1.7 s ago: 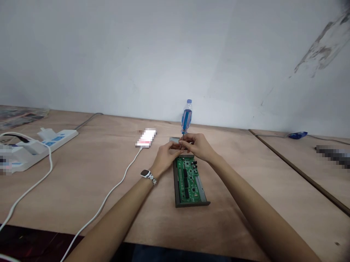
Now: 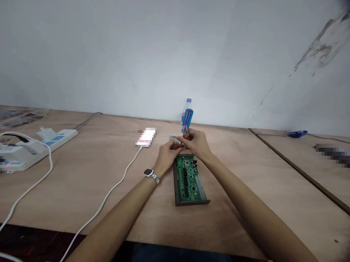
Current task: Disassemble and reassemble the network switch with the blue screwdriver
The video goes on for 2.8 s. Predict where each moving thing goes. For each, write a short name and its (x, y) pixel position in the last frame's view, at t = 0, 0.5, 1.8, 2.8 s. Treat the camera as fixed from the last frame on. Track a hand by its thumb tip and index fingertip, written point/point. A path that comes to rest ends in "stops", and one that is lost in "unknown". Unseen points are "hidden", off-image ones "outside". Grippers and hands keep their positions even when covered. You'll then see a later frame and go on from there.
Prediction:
left hand: (185, 147)/(181, 148) (184, 148)/(186, 146) (189, 163)/(184, 169) (192, 170)/(183, 177)
right hand: (177, 137)/(185, 141) (181, 139)/(180, 141) (182, 134)/(184, 133) (178, 135)/(186, 135)

